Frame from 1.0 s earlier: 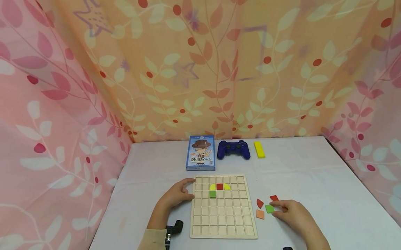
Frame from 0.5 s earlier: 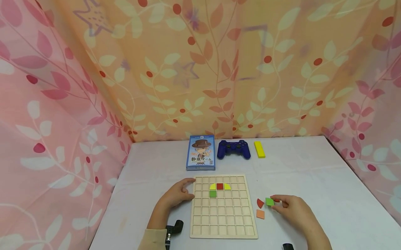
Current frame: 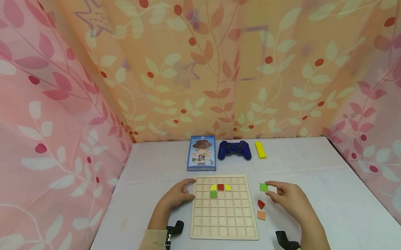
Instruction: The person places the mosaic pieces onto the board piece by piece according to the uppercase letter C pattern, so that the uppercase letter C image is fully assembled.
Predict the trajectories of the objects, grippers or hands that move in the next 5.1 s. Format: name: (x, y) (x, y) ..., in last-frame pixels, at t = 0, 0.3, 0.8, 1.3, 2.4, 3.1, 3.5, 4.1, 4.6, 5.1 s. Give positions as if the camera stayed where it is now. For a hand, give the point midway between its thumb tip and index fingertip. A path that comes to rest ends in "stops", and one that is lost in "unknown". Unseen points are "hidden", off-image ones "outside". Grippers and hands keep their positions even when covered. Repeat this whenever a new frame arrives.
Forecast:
green square tile: (264, 187) (259, 184) (249, 178) (229, 187) (213, 204) stops
right hand: (265, 190) (261, 187) (251, 180) (230, 189) (214, 206) (214, 206) (215, 204) (228, 192) (246, 188) (260, 199)

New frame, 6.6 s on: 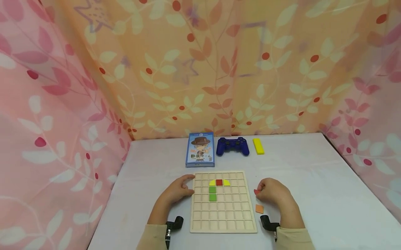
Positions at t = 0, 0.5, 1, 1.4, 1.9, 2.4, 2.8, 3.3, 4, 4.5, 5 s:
red quarter-circle tile: (257, 192) (255, 190) (251, 183) (239, 180) (219, 192) (212, 205) stops
right hand: (259, 195) (259, 194) (252, 186) (240, 183) (221, 195) (211, 206) (214, 210) (212, 208) (226, 193) (249, 186) (263, 210)

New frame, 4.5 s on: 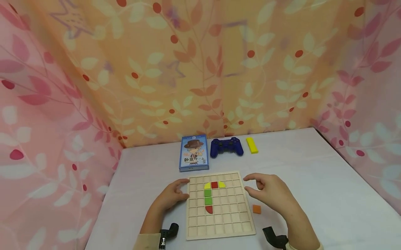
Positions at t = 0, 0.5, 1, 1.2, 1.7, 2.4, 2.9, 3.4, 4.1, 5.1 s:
orange square tile: (257, 209) (257, 209) (256, 210) (256, 210) (256, 206) (242, 180) (217, 206) stops
right hand: (244, 186) (260, 210) (260, 214) (257, 214) (258, 209) (244, 184) (219, 208) (218, 213) (221, 205) (270, 192)

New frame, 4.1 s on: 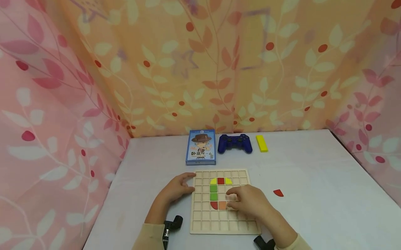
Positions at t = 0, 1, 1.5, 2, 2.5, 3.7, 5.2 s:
red quarter-circle tile: (278, 193) (278, 193) (276, 191) (275, 190) (273, 188) (266, 180) (232, 205)
right hand: (227, 203) (278, 193) (279, 195) (275, 191) (276, 188) (262, 183) (229, 210)

